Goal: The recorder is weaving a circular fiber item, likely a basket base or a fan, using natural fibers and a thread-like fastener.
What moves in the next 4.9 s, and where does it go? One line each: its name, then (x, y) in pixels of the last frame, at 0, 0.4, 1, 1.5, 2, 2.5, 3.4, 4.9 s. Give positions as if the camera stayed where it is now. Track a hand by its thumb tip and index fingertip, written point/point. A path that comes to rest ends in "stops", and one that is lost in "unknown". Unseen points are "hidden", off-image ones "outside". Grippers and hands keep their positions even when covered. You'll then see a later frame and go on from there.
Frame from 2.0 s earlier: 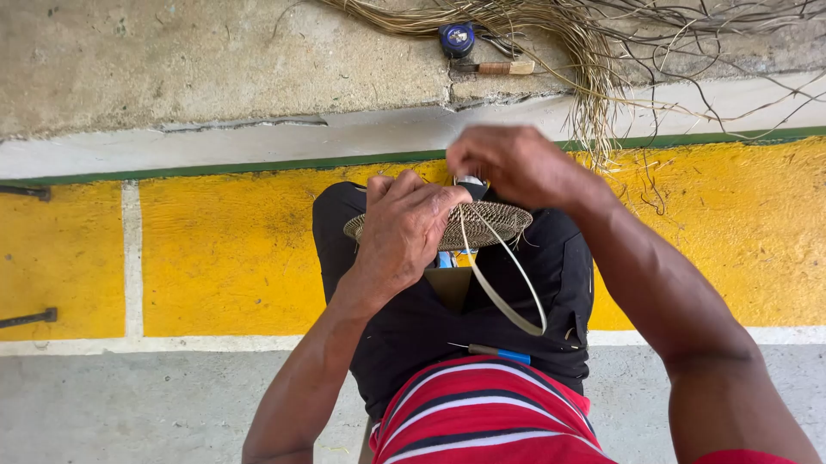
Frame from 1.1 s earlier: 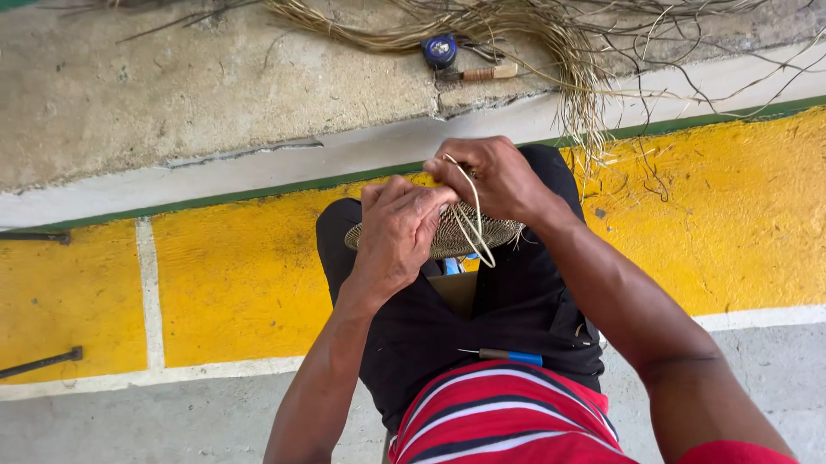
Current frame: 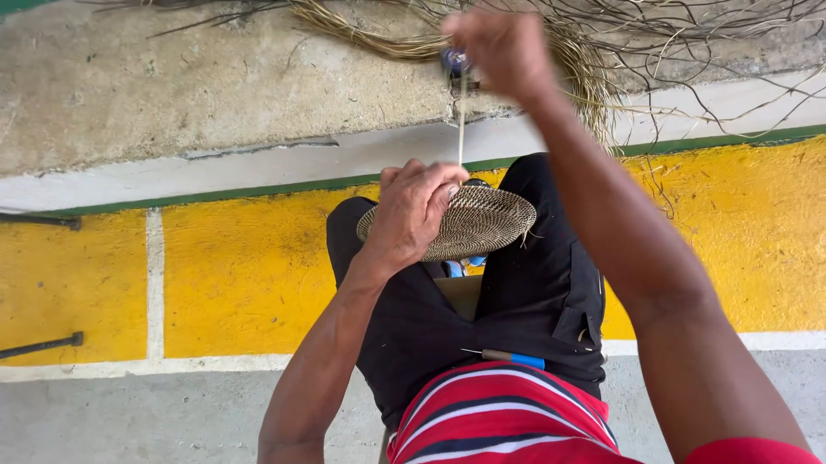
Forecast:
round woven fiber basket base: (447, 223) (442, 226) (434, 223) (431, 231) (433, 231) (433, 259) (435, 246) (431, 232)
long pale weaving strand: (462, 116) (467, 64) (517, 56) (491, 226) (489, 239) (485, 333) (536, 204) (521, 209)
left hand: (455, 189)/(463, 178) (440, 194)/(455, 182) (442, 195)/(458, 171) (443, 204)/(457, 174) (450, 212)/(462, 181) (460, 272)/(449, 258) (446, 250)/(433, 243) (460, 208)/(481, 194)
right hand: (457, 20)/(476, 52) (556, 98)/(571, 82) (474, 191)/(477, 179) (461, 210)/(465, 198) (462, 219)/(466, 209) (467, 263)/(459, 254) (478, 247)/(482, 234) (489, 195)/(505, 201)

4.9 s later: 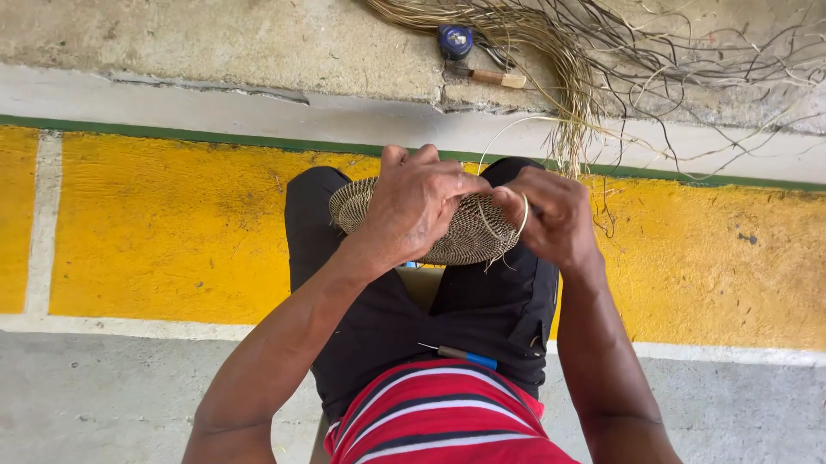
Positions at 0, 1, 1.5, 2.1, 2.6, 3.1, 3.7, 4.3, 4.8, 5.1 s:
round woven fiber basket base: (426, 220) (442, 222) (442, 220) (434, 218) (434, 217) (434, 217) (441, 209) (445, 197) (452, 197) (459, 196)
long pale weaving strand: (524, 213) (529, 151) (476, 116) (546, 54) (553, 112) (537, 234) (631, 75) stops
blue-handled awl: (465, 356) (465, 356) (465, 356) (465, 356) (465, 356) (465, 356) (465, 356) (480, 347) (513, 264) (514, 231)
left hand: (460, 201)/(485, 190) (473, 198)/(492, 197) (474, 197)/(492, 198) (465, 184)/(481, 174) (460, 185)/(480, 168) (464, 189)/(484, 170) (480, 172)/(466, 171) (473, 176)/(456, 167) (481, 196)/(469, 175) (484, 196)/(474, 181)
right hand: (495, 192)/(504, 201) (507, 79)/(503, 89) outside (597, 99)/(628, 93) (486, 202)/(496, 198) (483, 198)/(494, 191) (525, 254)/(537, 246) (481, 355)/(478, 342) (511, 278)/(498, 244) (503, 239)/(500, 205)

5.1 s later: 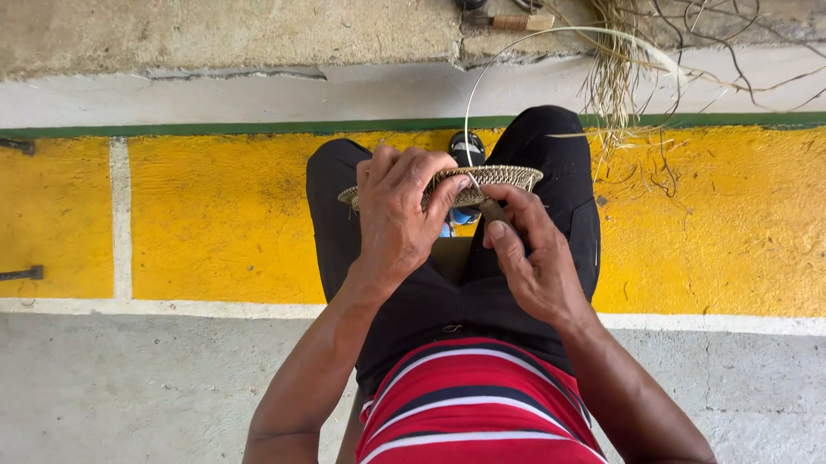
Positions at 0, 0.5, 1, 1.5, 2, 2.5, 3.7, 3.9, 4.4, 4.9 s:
blue-handled awl: (497, 219) (490, 216) (493, 220) (486, 202) (502, 211) (508, 225) (502, 226) (499, 229) (496, 220) (490, 220)
left hand: (468, 183)/(454, 169) (469, 188)/(459, 171) (467, 187)/(454, 167) (384, 136)/(371, 127) (483, 183)/(457, 164) (488, 190)/(464, 171) (480, 194)/(458, 168) (476, 191)/(458, 172) (476, 197)/(460, 175) (472, 196)/(455, 167)
right hand: (495, 227)/(490, 190) (491, 225)/(481, 189) (493, 228)/(482, 185) (492, 186)/(483, 147) (505, 216)/(505, 173) (508, 232)/(502, 186) (505, 235)/(495, 187) (499, 234)/(492, 190) (503, 226)/(487, 189) (499, 223)/(486, 186)

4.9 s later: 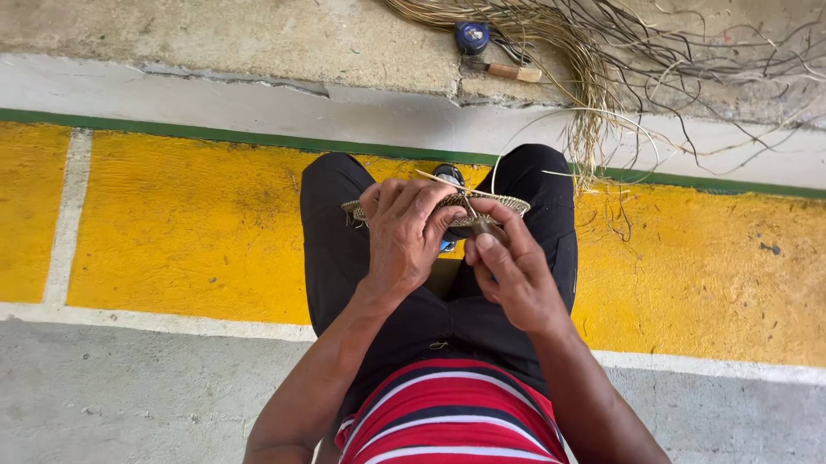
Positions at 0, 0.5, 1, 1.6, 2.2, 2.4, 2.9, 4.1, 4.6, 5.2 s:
round woven fiber basket base: (436, 209) (436, 207) (437, 210) (438, 210) (440, 209) (439, 207) (440, 208) (441, 204) (443, 207) (446, 179)
blue-handled awl: (484, 232) (481, 233) (480, 233) (477, 235) (475, 235) (475, 233) (473, 235) (468, 228) (461, 228) (494, 340)
left hand: (465, 213)/(452, 184) (460, 211)/(448, 187) (463, 211)/(445, 183) (458, 214)/(446, 189) (456, 208)/(438, 186) (455, 211)/(439, 187) (454, 207)/(436, 183) (448, 200)/(428, 178) (448, 206)/(431, 185) (449, 154)/(425, 124)
right hand: (486, 239)/(475, 206) (476, 242)/(474, 201) (478, 240)/(475, 199) (471, 246)/(468, 203) (471, 241)/(468, 200) (470, 239)/(469, 200) (465, 238)/(466, 198) (461, 233)/(457, 191) (454, 236)/(455, 200) (493, 344)/(492, 333)

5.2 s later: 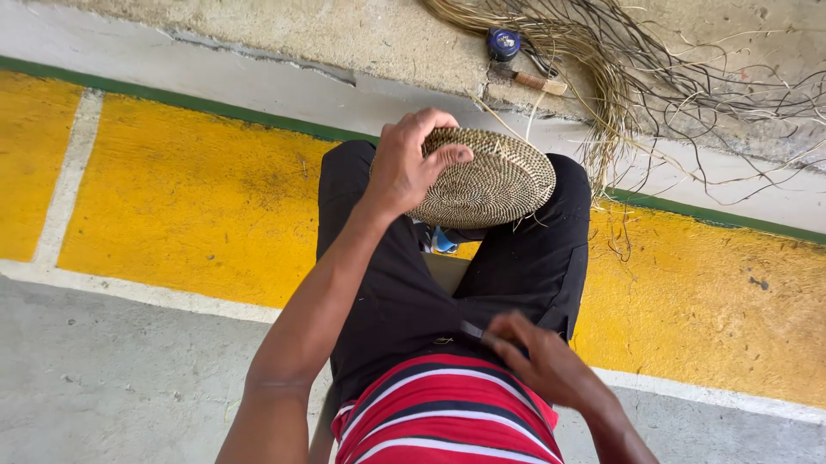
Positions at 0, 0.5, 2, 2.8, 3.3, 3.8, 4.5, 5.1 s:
round woven fiber basket base: (467, 178) (497, 192) (466, 232) (464, 215) (464, 211) (461, 201) stops
long pale weaving strand: (538, 101) (538, 101) (576, 193) (570, 141) (595, 242) (597, 197) (599, 130) (547, 303)
blue-handled awl: (497, 342) (507, 361) stops
left hand: (474, 154)/(453, 122) (466, 176)/(450, 150) (469, 237)/(473, 225) (503, 204)/(511, 195) (492, 201)/(508, 192) (499, 180)/(521, 176) (494, 182)/(523, 173) (497, 193)/(528, 184)
right hand: (496, 345)/(495, 335) (543, 270)/(551, 259) (493, 252)/(511, 242) (530, 199)/(522, 194) (574, 158)/(565, 161) unknown

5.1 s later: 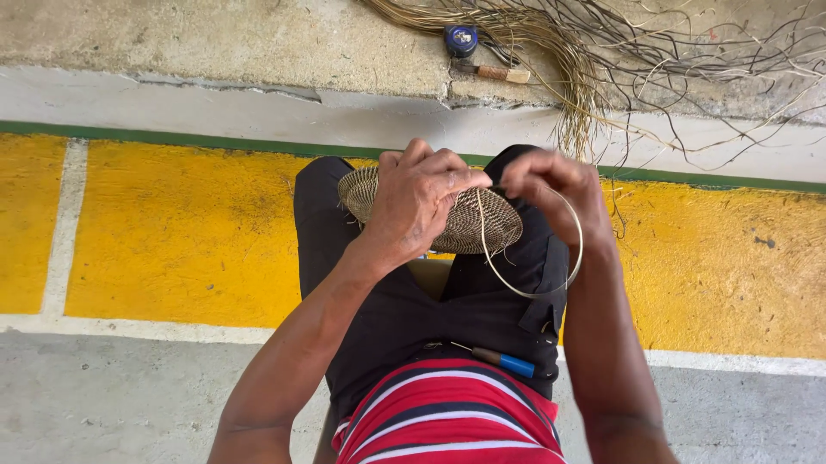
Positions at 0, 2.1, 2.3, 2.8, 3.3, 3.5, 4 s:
long pale weaving strand: (542, 294) (537, 59) (543, 21) (531, 98) (507, 285) (508, 262) (504, 225)
left hand: (462, 194)/(490, 182) (456, 172)/(473, 167) (459, 167)/(475, 162) (457, 167)/(476, 158) (463, 181)/(481, 174) (464, 183)/(484, 175) (468, 178)/(487, 172)
right hand: (499, 196)/(497, 181) outside (524, 151)/(544, 144) (483, 179)/(492, 177) (478, 164)/(470, 156) (482, 117)/(473, 122) (498, 160)/(483, 154)

